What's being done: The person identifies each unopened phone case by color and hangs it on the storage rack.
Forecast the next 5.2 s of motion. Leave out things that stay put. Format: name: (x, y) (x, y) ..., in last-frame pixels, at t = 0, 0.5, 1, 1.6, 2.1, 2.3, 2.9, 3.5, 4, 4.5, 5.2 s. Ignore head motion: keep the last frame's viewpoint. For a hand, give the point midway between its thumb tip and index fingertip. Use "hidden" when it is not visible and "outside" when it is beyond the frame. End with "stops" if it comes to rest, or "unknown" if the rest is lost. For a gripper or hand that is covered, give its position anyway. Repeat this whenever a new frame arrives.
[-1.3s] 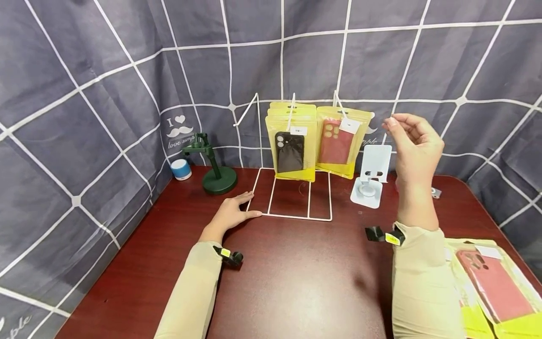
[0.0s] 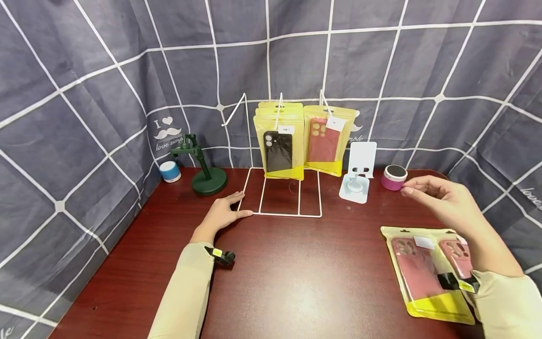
pink phone case in yellow pouch: (423, 273) (423, 273) (421, 274) (421, 274) (415, 269) (415, 273) (406, 258) (400, 238) (396, 213) (381, 189) (334, 162)
right hand: (408, 192) (413, 228) (412, 233) (414, 233) (414, 225) (416, 230) (420, 220) (420, 198) (425, 182) (412, 152) (365, 126)

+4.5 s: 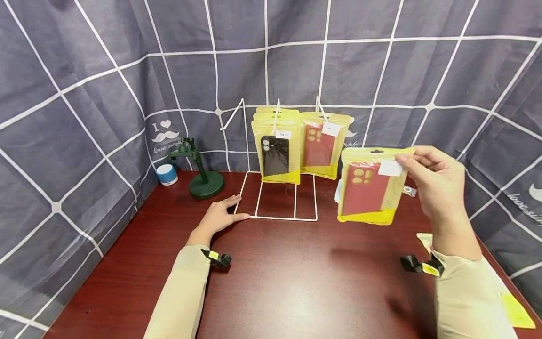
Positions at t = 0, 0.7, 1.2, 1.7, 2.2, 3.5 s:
pink phone case in yellow pouch: (371, 186) (333, 165) (331, 163) (330, 158) (326, 151) (326, 151)
right hand: (404, 157) (359, 131) (354, 130) (353, 127) (351, 124) (356, 130)

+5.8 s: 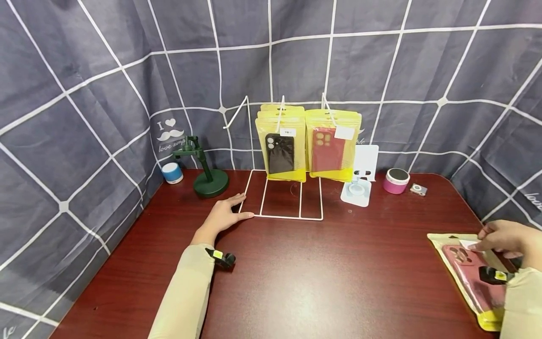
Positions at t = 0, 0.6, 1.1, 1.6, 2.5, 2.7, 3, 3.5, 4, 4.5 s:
pink phone case in yellow pouch: hidden (448, 268) (440, 260) (436, 254) (408, 216) (391, 203) (365, 175) (342, 161) (344, 161) (337, 158)

